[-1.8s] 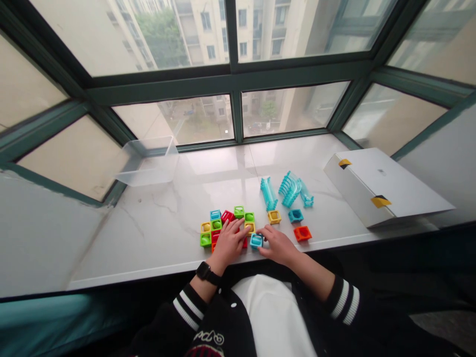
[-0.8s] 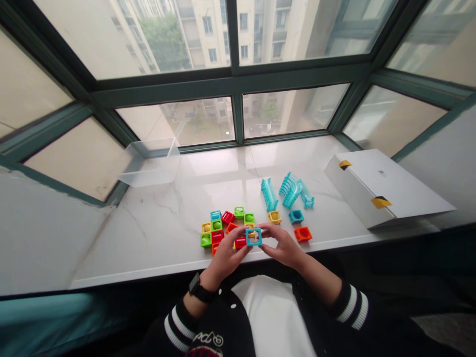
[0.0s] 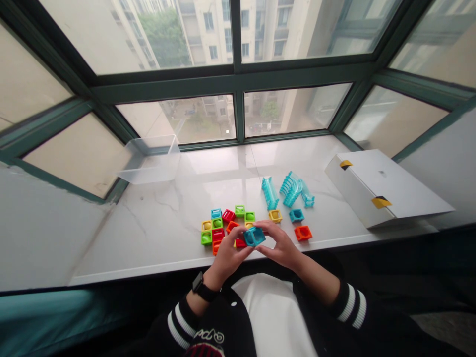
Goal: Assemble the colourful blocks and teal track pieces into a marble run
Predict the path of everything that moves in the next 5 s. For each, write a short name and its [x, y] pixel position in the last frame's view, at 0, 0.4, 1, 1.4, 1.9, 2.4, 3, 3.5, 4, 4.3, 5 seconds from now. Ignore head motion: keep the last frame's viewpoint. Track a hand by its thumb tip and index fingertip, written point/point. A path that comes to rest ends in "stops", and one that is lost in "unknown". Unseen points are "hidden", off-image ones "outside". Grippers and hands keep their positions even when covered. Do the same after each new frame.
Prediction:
blue cube block: [254, 237] [258, 236] [304, 222] [311, 215] [300, 211] stops
left hand: [253, 245]/[248, 232] [256, 248]/[252, 231] [249, 238]/[252, 228] [246, 236]/[250, 231] [245, 236]/[248, 232] [244, 236]/[247, 233] [243, 237]/[247, 233] [243, 237]/[247, 233] [227, 232]/[232, 226] [231, 232]/[238, 225] [244, 233]/[251, 228]
right hand: [257, 247]/[254, 226] [257, 246]/[255, 224] [299, 229]/[304, 211] [305, 219]/[313, 204] [296, 215]/[300, 201] [296, 216]/[301, 203] [295, 216]/[301, 202] [294, 216]/[302, 201] [308, 213]/[312, 201] [271, 232]/[264, 228] [249, 254]/[243, 246]

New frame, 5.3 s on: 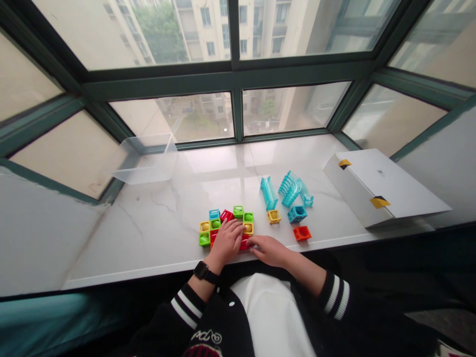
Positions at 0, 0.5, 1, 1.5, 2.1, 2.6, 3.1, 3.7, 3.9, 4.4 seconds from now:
red cube block: [245, 243] [261, 237] [263, 231] [256, 231] [253, 232] [263, 232] [300, 225] [325, 216] [319, 219] [313, 221]
left hand: [240, 234]/[248, 229] [244, 234]/[245, 231] [240, 233]/[242, 234] [252, 239]/[249, 224] [248, 230]/[248, 230] [256, 231]/[255, 230] [242, 227]/[244, 224] stops
right hand: [252, 251]/[245, 248] [263, 244]/[265, 239] [266, 237]/[264, 222] [264, 233]/[258, 221] [258, 242]/[257, 221] [260, 241]/[262, 220] [295, 233]/[302, 213] [321, 222]/[329, 208] [314, 223]/[321, 211] [311, 225]/[316, 213]

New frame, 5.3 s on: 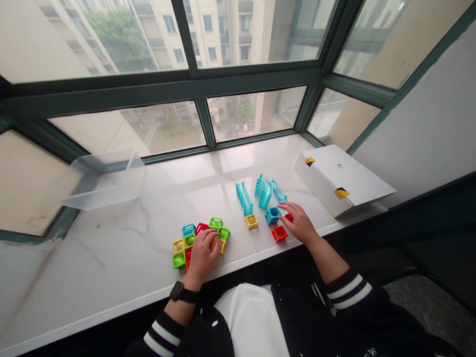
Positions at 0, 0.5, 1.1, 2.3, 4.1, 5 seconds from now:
green cube block: [178, 260] [178, 260] [178, 260] [179, 259] hidden [228, 252]
left hand: [218, 239]/[221, 236] [219, 239]/[221, 236] [205, 237]/[210, 232] [178, 267]/[179, 268] unknown
right hand: [281, 216]/[277, 207] [279, 215]/[273, 212] [270, 223]/[263, 222] [207, 270]/[192, 256] [206, 271]/[192, 255] [236, 258]/[227, 239]

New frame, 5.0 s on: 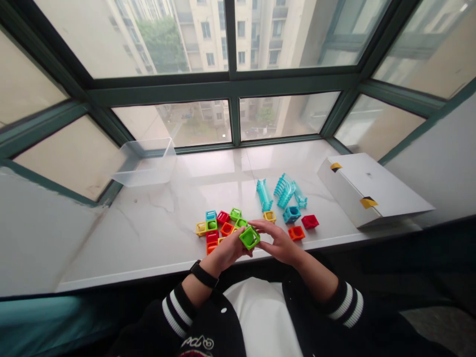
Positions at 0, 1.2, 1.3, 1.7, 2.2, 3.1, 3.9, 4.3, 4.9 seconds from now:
green cube block: [249, 237] [270, 234] [273, 233] stops
left hand: [246, 226]/[254, 235] [266, 245]/[264, 229] [267, 245]/[266, 228] [271, 249]/[268, 232] [273, 252]/[268, 233] [220, 228]/[221, 222] [219, 252]/[213, 241] [217, 251]/[213, 241] [209, 253]/[208, 241]
right hand: [255, 243]/[249, 225] [275, 240]/[267, 225] [279, 238]/[270, 224] [283, 239]/[272, 229] [281, 239]/[271, 230] [276, 231]/[270, 223] [235, 251]/[224, 235] [232, 256]/[222, 237] [233, 256]/[222, 237]

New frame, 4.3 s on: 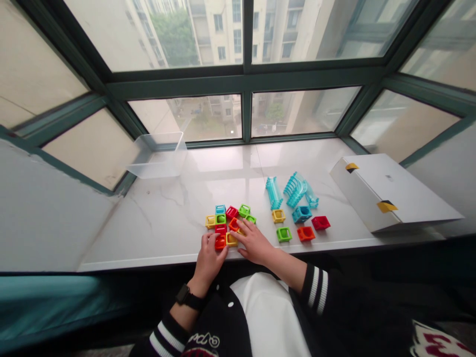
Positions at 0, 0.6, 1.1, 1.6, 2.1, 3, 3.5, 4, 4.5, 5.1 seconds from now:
orange cube block: [220, 241] [214, 245] [219, 239] [254, 225] [259, 225] [275, 222] [312, 227] [333, 227] [327, 226] [316, 227]
left hand: [225, 245]/[221, 235] [218, 247]/[217, 235] [215, 239]/[215, 230] [248, 227]/[248, 215] [253, 228]/[251, 218] [271, 229]/[265, 220] [298, 237]/[294, 222] [307, 239]/[302, 227] [306, 241]/[299, 230] [304, 240]/[298, 231]
right hand: [240, 251]/[230, 232] [240, 251]/[230, 232] [235, 250]/[231, 223] [253, 235]/[252, 215] [259, 235]/[258, 218] [269, 231]/[272, 211] [296, 235]/[305, 216] [316, 237]/[325, 219] [313, 236]/[320, 218] [306, 236]/[310, 218]

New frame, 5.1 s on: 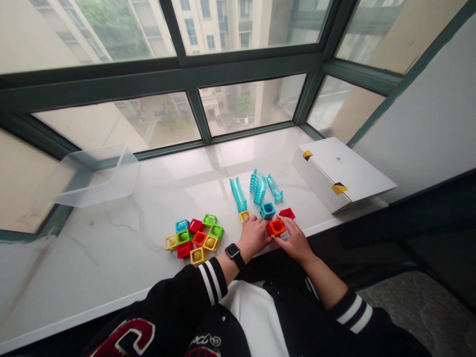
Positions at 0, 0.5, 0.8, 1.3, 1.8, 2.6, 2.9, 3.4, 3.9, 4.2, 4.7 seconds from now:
orange cube block: [277, 227] [277, 226] [276, 227] [276, 227] [276, 227] [277, 228] [275, 228] [259, 236] stops
left hand: [274, 238]/[268, 230] [273, 237]/[268, 230] [274, 236]/[267, 230] [273, 237]/[267, 230] [272, 237]/[267, 229] [207, 221]/[210, 225] [171, 238]/[173, 232] [194, 233]/[185, 223] [207, 234]/[199, 223] stops
right hand: [274, 234]/[276, 215] [274, 233]/[276, 216] [274, 234]/[275, 217] [273, 233]/[275, 217] [273, 234]/[276, 217] [273, 233]/[277, 216] [274, 233]/[279, 213] [253, 233]/[248, 216] [224, 254]/[216, 237] stops

